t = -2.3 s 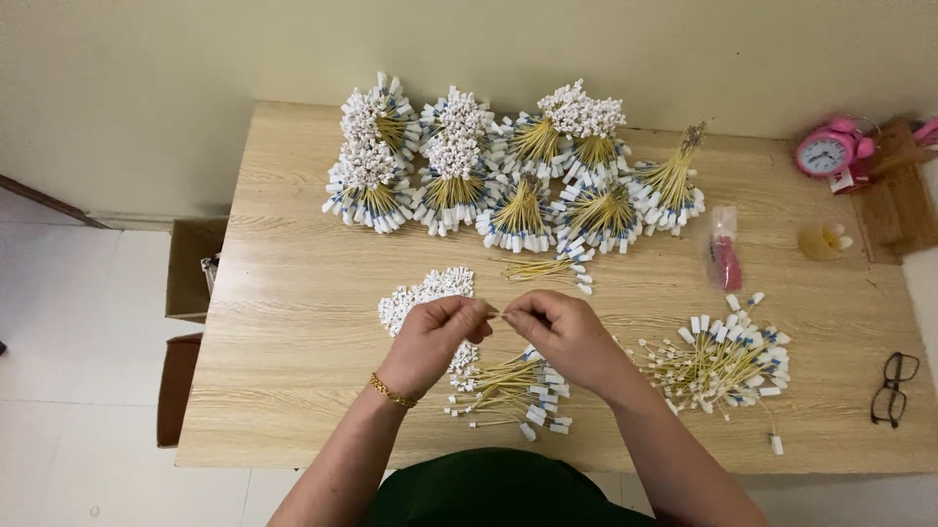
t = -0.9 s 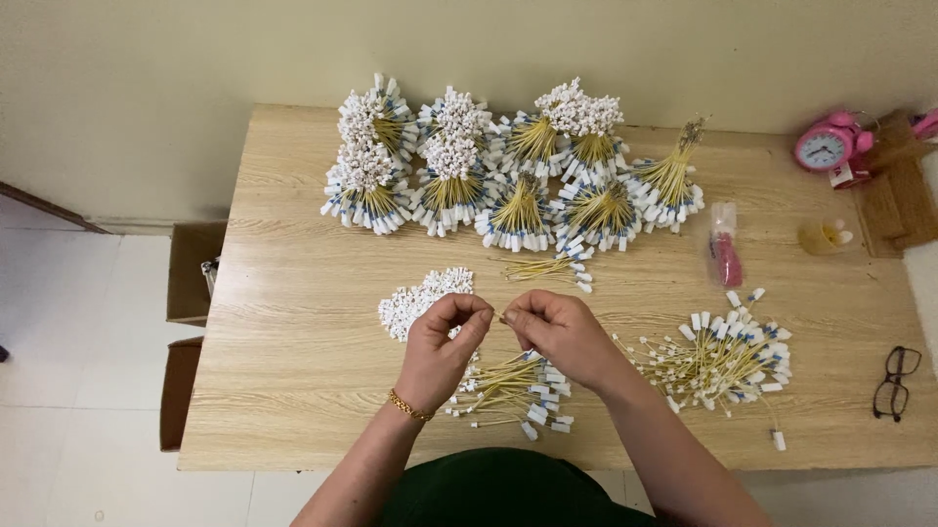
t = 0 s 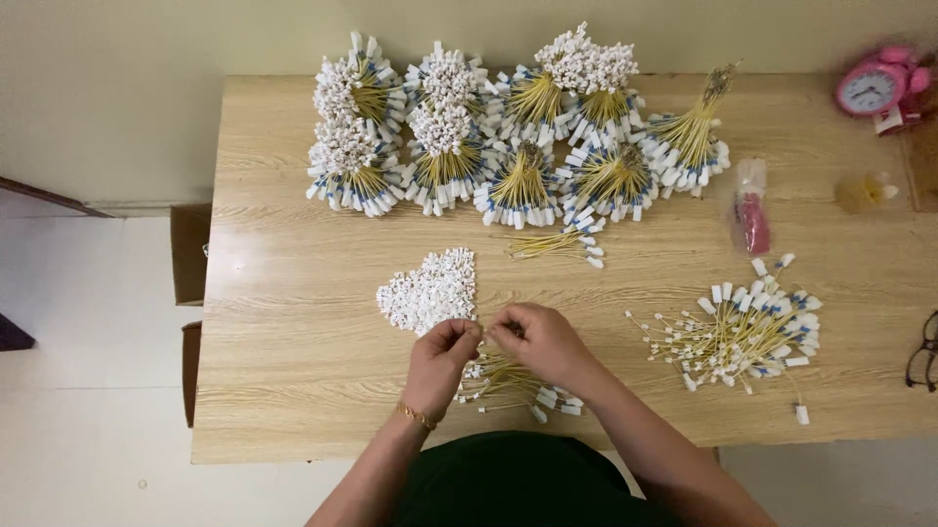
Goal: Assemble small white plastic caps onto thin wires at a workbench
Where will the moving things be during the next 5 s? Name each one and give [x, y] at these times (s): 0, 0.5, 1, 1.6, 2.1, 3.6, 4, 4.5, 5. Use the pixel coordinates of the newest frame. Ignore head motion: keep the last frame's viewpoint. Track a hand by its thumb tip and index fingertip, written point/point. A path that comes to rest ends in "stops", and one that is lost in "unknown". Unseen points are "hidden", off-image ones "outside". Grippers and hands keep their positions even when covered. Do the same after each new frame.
yellow wire with blue and white connector: [485, 334] [528, 293] [528, 282] [498, 315] [490, 313] hidden hidden hidden hidden
yellow wire with blue and white connector: hidden hidden hidden hidden hidden hidden [568, 259] [506, 321] [537, 311]
small white plastic cap: hidden hidden [475, 251] [476, 304] [475, 308] hidden hidden hidden hidden
left hand: [481, 331]/[483, 333] [475, 256]/[465, 250] [473, 266]/[468, 255] [479, 312]/[475, 291] [475, 313]/[474, 300] [476, 356]/[477, 353] [471, 342]/[476, 333] [546, 321]/[553, 305] [468, 324]/[472, 323]
right hand: [494, 336]/[493, 333] [536, 300]/[532, 301] [538, 288]/[534, 289] [503, 319]/[505, 325] [497, 321]/[499, 327] [572, 281]/[564, 283] [584, 271]/[590, 268] [562, 323]/[565, 321] [607, 310]/[605, 317]

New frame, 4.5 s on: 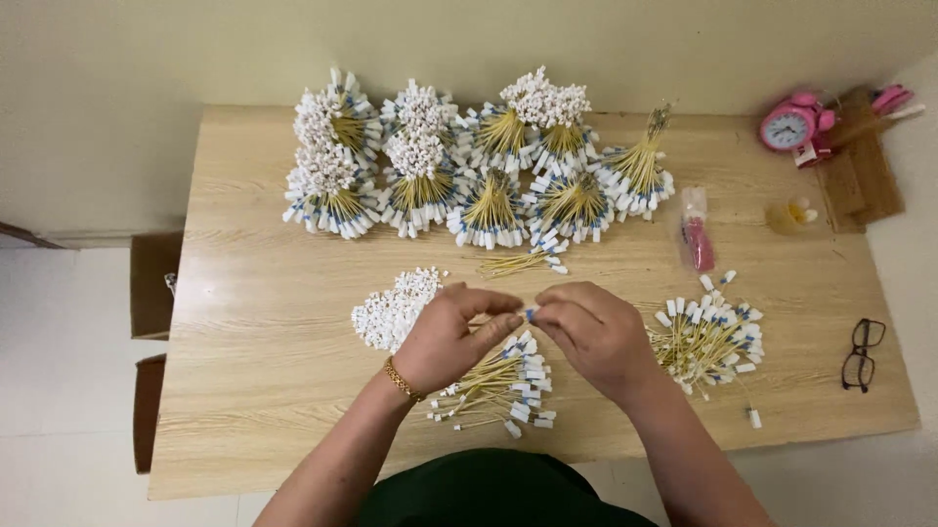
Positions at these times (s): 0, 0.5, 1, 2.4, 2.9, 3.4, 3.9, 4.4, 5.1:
yellow wire with blue and white connector: [484, 318] [512, 307] [474, 320] [473, 320] [472, 314] [463, 324] [462, 348] [513, 282] [480, 315]
left hand: [521, 316]/[526, 303] [448, 325]/[451, 324] [466, 329]/[468, 326] [460, 318]/[463, 317] [459, 315]/[465, 317] [452, 318]/[456, 324] [456, 351]/[453, 355] [448, 274]/[440, 270] [472, 322]/[462, 306]
right hand: [535, 318]/[537, 316] [574, 301]/[573, 306] [482, 323]/[477, 321] [481, 321]/[481, 329] [480, 317]/[478, 321] [471, 326]/[468, 328] [470, 353]/[472, 353] [524, 286]/[520, 287] [487, 327]/[488, 328]

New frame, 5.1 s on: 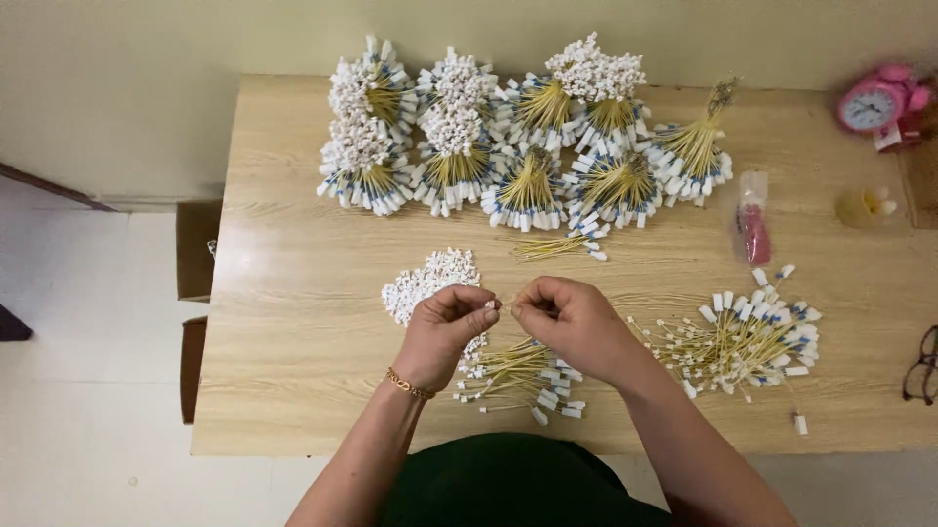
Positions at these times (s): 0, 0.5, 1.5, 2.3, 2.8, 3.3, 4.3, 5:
yellow wire with blue and white connector: [511, 306] [516, 325] [501, 334] hidden hidden hidden hidden hidden
yellow wire with blue and white connector: hidden hidden hidden [557, 248] [524, 304] [532, 312] [505, 311] [504, 310]
small white plastic cap: [490, 305] [488, 324] hidden hidden hidden hidden hidden hidden
left hand: [503, 311]/[493, 294] [500, 331]/[491, 312] [498, 342]/[497, 333] [486, 329]/[487, 319] [536, 306]/[541, 300] [468, 331]/[470, 329] [475, 300]/[494, 307] [495, 312]/[496, 308]
right hand: [519, 318]/[519, 320] [503, 336]/[510, 338] [505, 342]/[507, 341] [587, 247]/[586, 240] [552, 302]/[551, 293] [596, 299]/[595, 289] [515, 318]/[513, 322] [515, 318]/[516, 317]

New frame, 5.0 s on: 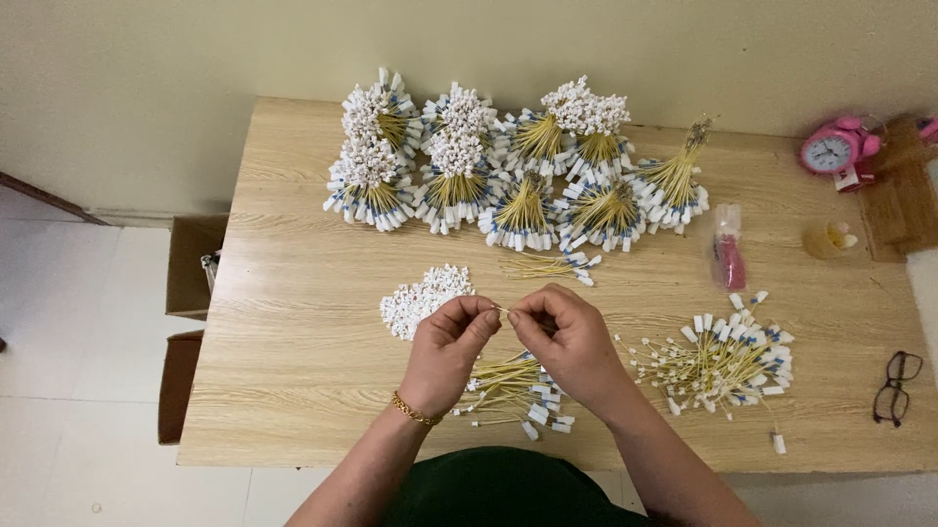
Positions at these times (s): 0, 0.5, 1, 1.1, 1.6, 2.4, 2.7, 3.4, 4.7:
yellow wire with blue and white connector: [506, 310] [507, 316] [503, 315] [503, 313] [503, 316] [530, 308] [532, 308] [523, 309] [524, 335]
left hand: [497, 313]/[497, 310] [491, 310]/[496, 317] [490, 315]/[496, 319] [486, 314]/[495, 318] [489, 314]/[492, 320] [481, 273]/[467, 261] [475, 291]/[469, 286] [491, 300]/[496, 291] [488, 331]/[495, 321]
right hand: [516, 317]/[517, 316] [516, 320]/[514, 327] [512, 321]/[510, 320] [517, 319]/[514, 317] [515, 321]/[513, 320] [536, 312]/[536, 313] [537, 314]/[540, 313] [533, 316]/[531, 313] [514, 335]/[519, 338]

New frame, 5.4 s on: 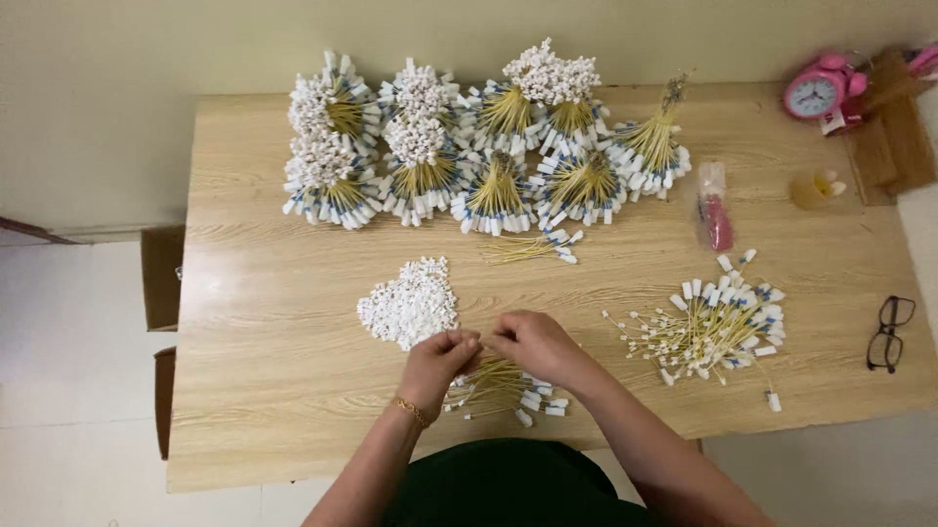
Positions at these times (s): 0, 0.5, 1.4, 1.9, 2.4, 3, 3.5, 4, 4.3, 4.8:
yellow wire with blue and white connector: hidden [524, 245] [482, 322] [495, 323] [476, 311] stops
left hand: [477, 342]/[476, 341] [469, 371]/[466, 356] [486, 328]/[493, 319] [446, 331]/[451, 331] [431, 304]/[458, 308] [463, 315]/[468, 313] [459, 314]/[461, 308] [458, 308]/[466, 314] [453, 307]/[465, 313] [463, 308]/[469, 307]
right hand: [495, 346]/[500, 347] [550, 239]/[545, 230] [514, 321]/[507, 315] [532, 310]/[518, 293] [489, 317]/[483, 318] [487, 324]/[484, 321] [486, 316]/[487, 324] [479, 320]/[473, 317] [482, 315]/[481, 316] [488, 315]/[488, 323]

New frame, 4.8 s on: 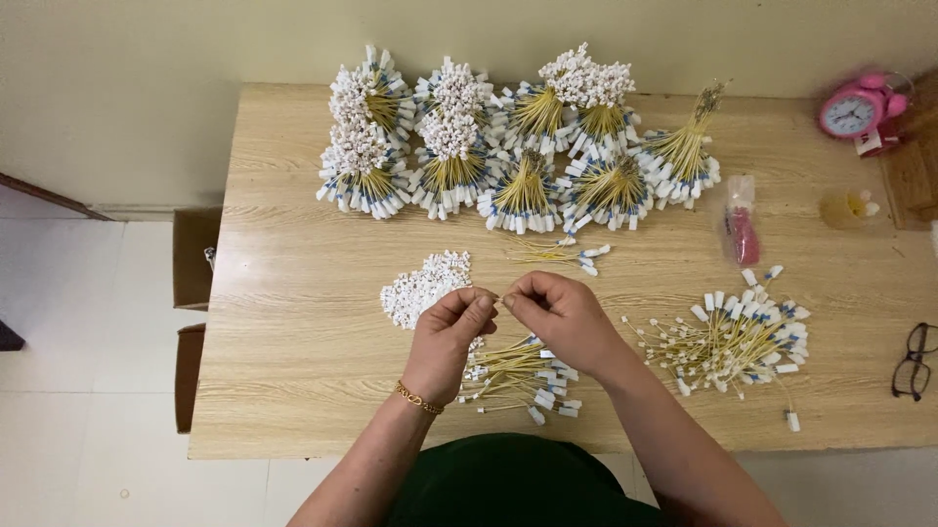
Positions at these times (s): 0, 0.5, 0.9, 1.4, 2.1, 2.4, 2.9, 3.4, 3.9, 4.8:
yellow wire with blue and white connector: [501, 300] [501, 300] [501, 299] [498, 301] [498, 304] [499, 302] [506, 303] [540, 289] [530, 283] [500, 298]
small white plastic cap: hidden hidden hidden hidden hidden hidden hidden hidden [469, 255] [486, 297]
left hand: [488, 297]/[494, 297] [484, 299]/[495, 301] [484, 297]/[495, 300] [482, 296]/[491, 305] [482, 299]/[491, 306] [481, 300]/[492, 307] [459, 284]/[469, 286] [476, 259]/[463, 243] [472, 253]/[463, 254] [478, 295]/[482, 287]
right hand: [513, 304]/[513, 312] [512, 305]/[512, 313] [513, 303]/[512, 309] [510, 307]/[509, 313] [509, 306]/[508, 313] [510, 307]/[510, 312] [516, 309]/[516, 316] [546, 298]/[545, 301] [541, 290]/[538, 294] [509, 302]/[510, 307]

